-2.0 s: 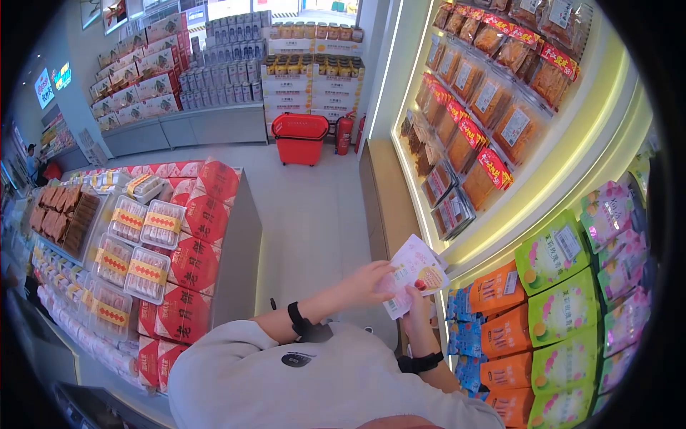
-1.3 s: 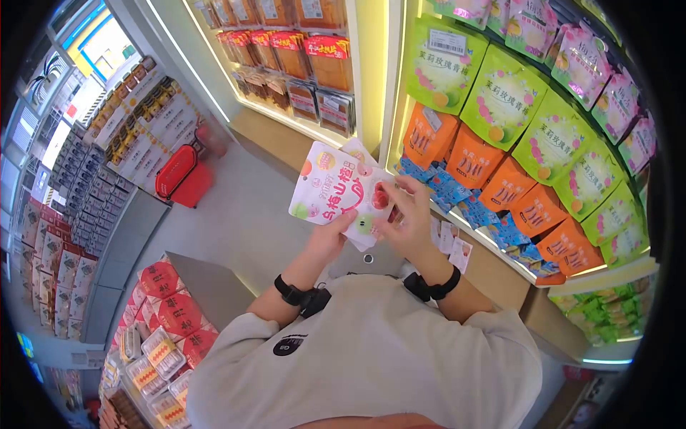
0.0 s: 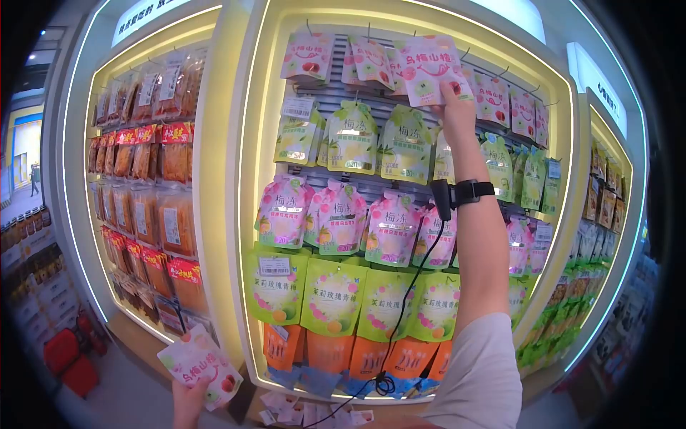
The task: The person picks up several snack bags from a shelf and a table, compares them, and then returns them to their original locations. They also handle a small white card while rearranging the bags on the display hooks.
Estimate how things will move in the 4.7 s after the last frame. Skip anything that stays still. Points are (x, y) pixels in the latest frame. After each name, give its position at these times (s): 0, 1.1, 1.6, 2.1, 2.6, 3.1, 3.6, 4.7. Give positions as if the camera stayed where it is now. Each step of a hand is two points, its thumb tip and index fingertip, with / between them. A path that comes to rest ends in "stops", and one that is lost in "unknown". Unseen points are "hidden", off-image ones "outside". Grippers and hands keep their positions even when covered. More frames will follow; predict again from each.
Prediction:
pink hawthorn snack bag: (432, 71) (415, 68) (408, 70) stops
pink hawthorn snack bag: (200, 368) (189, 376) (192, 376) (246, 348) (461, 104) (468, 64) (459, 82) hidden
left hand: (209, 380)/(204, 366) (196, 384)/(188, 372) (203, 388)/(194, 373) (255, 360)/(249, 348) (255, 369)/(249, 351) (264, 358)/(263, 349) (291, 363)/(287, 352) outside
right hand: (444, 83)/(441, 83) (429, 74)/(463, 77) (376, 97)/(379, 84) (279, 369)/(264, 345) (468, 126)/(473, 110) (475, 76)/(476, 67) (465, 89)/(466, 79) outside

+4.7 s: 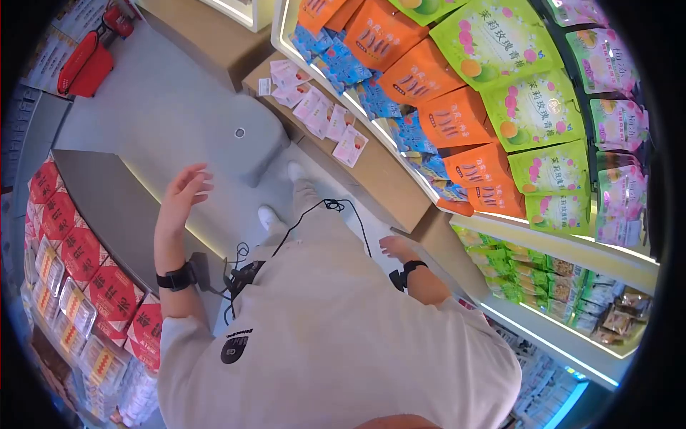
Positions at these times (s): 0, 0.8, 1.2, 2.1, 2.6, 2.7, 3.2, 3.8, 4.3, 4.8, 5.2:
pink hawthorn snack bag: (349, 147) (349, 147) (355, 149) (376, 156) (399, 176) (435, 177) hidden hidden hidden hidden hidden
pink hawthorn snack bag: (339, 123) (339, 123) (337, 131) (342, 151) (273, 110) (225, 93) (101, 143) (123, 158) (127, 182) (184, 111) (541, 128)
pink hawthorn snack bag: hidden hidden hidden (326, 142) (253, 111) (247, 115) (126, 139) (159, 154) (170, 176) (258, 134) (516, 82)
left hand: (200, 174)/(206, 167) (318, 123)/(309, 111) (337, 136)/(324, 136) (337, 157)/(329, 155) (269, 136)/(262, 130) (231, 122)/(230, 108) (139, 114)/(136, 106) (161, 169)/(151, 159) (167, 190)/(152, 177) (229, 175)/(197, 142) (519, 205)/(516, 132)
right hand: (380, 242)/(378, 244) (329, 124)/(350, 122) (335, 154)/(342, 137) (374, 165)/(377, 168) (410, 191)/(407, 195) (450, 201)/(445, 199) unknown

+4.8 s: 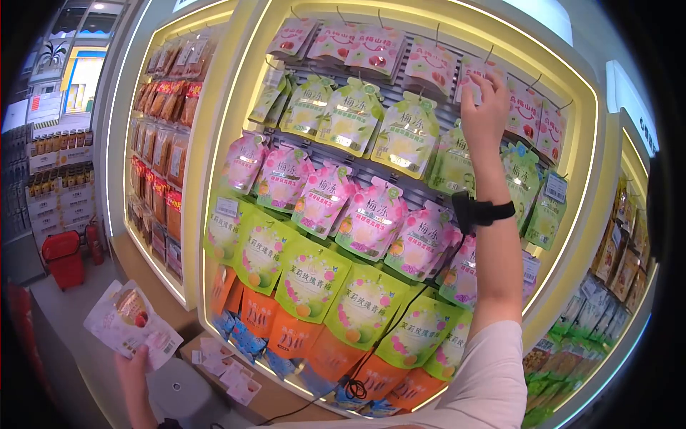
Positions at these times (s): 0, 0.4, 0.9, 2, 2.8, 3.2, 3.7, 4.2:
pink hawthorn snack bag: (131, 320) (233, 311) (270, 347) (549, 97) (547, 109) (522, 99) (529, 115) (529, 115)
pink hawthorn snack bag: (156, 340) (186, 297) (207, 311) (211, 346) (206, 343) (209, 338) (256, 323) (353, 341)
left hand: (142, 349)/(133, 334) (232, 343)/(223, 317) (213, 336)/(233, 324) (208, 356)/(220, 348) (204, 352)/(215, 347) (206, 347)/(215, 341) (265, 345)/(263, 332) (341, 395)/(340, 355)
right hand: (468, 89)/(474, 76) (246, 370)/(223, 355) (304, 369)/(285, 357) (548, 104)/(553, 109) (569, 126)/(567, 137) (526, 108)/(528, 94) (380, 314)/(375, 303) (379, 356)/(379, 338)

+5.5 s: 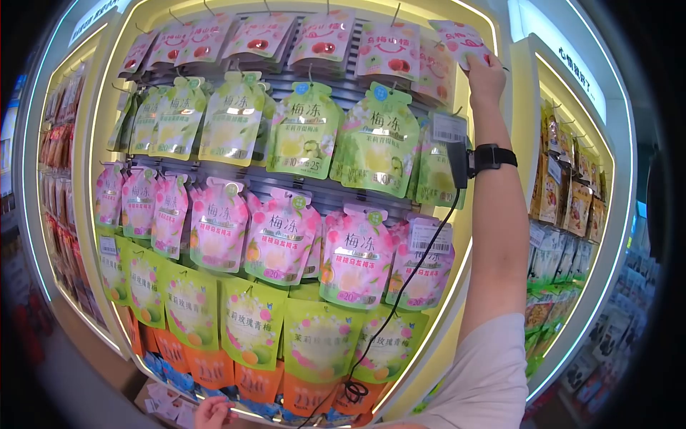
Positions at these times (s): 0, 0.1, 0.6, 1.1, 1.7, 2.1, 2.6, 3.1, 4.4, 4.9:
pink hawthorn snack bag: (464, 44) (465, 48) (451, 58) hidden hidden hidden hidden hidden (437, 67) (437, 67)
small white price card: hidden hidden hidden (148, 405) (148, 405) (148, 405) (145, 400) hidden (200, 421) (525, 96)
left hand: (224, 406)/(228, 402) (224, 409)/(227, 404) (216, 422)/(217, 414) (132, 421)/(136, 419) unknown
right hand: (471, 55)/(484, 51) (468, 59)/(478, 54) (459, 60)/(478, 50) (339, 236)/(345, 203) (231, 384)/(231, 388) outside (139, 407)/(147, 407) (145, 405)/(150, 406) outside/(168, 421) (503, 115)/(546, 93)

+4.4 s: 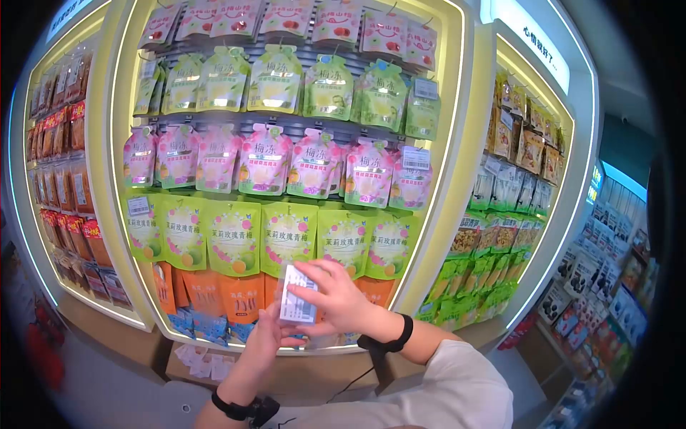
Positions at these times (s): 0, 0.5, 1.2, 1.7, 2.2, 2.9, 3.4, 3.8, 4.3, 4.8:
small white price card: (299, 295) (476, 79) (432, 30) (428, 24) (419, 29) hidden hidden hidden hidden hidden
left hand: (260, 306)/(292, 300) (325, 335)/(334, 331) (306, 365)/(295, 360) (307, 350)/(297, 346) (316, 355)/(304, 352) (281, 415)/(268, 406) (200, 416)/(196, 409) (93, 321)/(87, 320) (21, 259)/(17, 254) (68, 280)/(67, 273)
right hand: (305, 321)/(295, 284) (459, 88)/(484, 78) (423, 34)/(443, 26) (421, 27)/(437, 21) (413, 32)/(427, 31) (357, 278)/(346, 270) (375, 383)/(379, 384) (267, 365)/(269, 368) (251, 356)/(252, 358) (270, 402)/(275, 404)

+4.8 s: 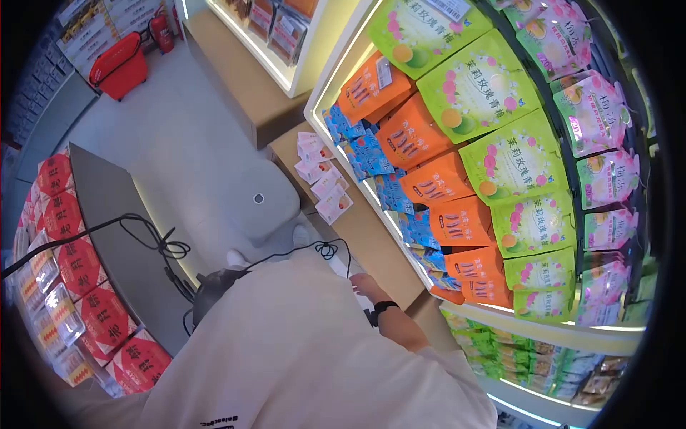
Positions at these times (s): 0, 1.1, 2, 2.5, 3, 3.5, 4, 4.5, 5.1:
pink hawthorn snack bag: (334, 205) (331, 198) (334, 187) (340, 193) (322, 175) (223, 143) (493, 168) hidden hidden
bunch of pink snack bags: (328, 186) (328, 186) (328, 174) (335, 194) (294, 172) (225, 106) (257, 96) (307, 124) (418, 170)
left hand: (239, 23)/(244, 6) (313, 145)/(311, 133) (325, 182)/(322, 170) (334, 195)/(322, 189) (302, 196)/(308, 185) (235, 138)/(238, 117) (249, 139)/(250, 103) (306, 161)/(306, 130) (441, 214)/(422, 183)
right hand: (349, 280)/(347, 282) (331, 202)/(339, 209) (337, 191)/(334, 192) (345, 207)/(345, 203) (327, 182)/(347, 164) (218, 225)/(239, 149) (442, 204)/(465, 153) unknown

